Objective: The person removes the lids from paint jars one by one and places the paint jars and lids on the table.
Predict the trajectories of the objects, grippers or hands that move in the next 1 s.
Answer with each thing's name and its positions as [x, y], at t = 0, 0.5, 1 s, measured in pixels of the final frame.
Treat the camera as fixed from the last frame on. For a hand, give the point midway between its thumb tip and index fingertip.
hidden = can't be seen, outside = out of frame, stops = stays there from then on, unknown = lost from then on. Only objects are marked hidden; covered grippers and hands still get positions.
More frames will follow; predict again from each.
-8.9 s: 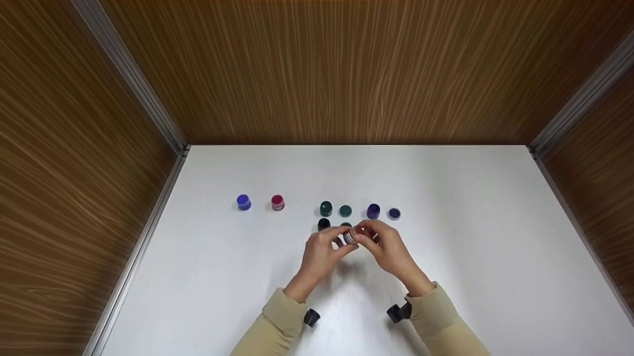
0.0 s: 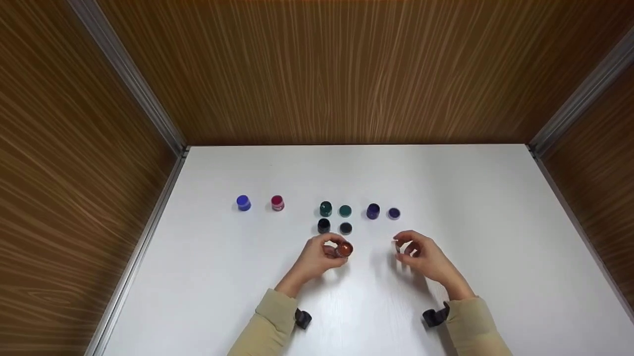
orange-brown paint jar: [344, 250] [351, 244] [366, 233]
orange-brown jar lid: [397, 245] [407, 241] [411, 232]
left hand: [350, 250] [360, 243] [373, 232]
right hand: [400, 246] [410, 240] [412, 232]

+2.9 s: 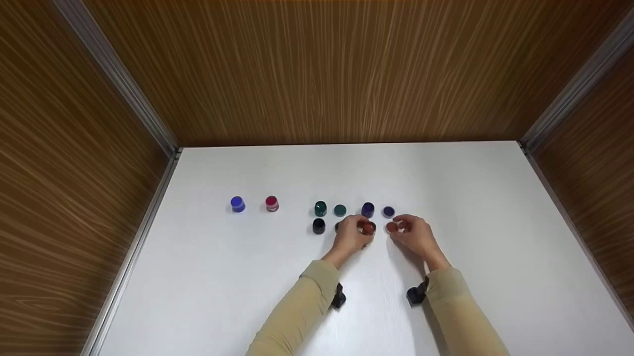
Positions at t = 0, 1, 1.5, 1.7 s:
left hand: [376, 227] [365, 228] [328, 224] [309, 221]
right hand: [398, 225] [396, 227] [384, 234] [376, 237]

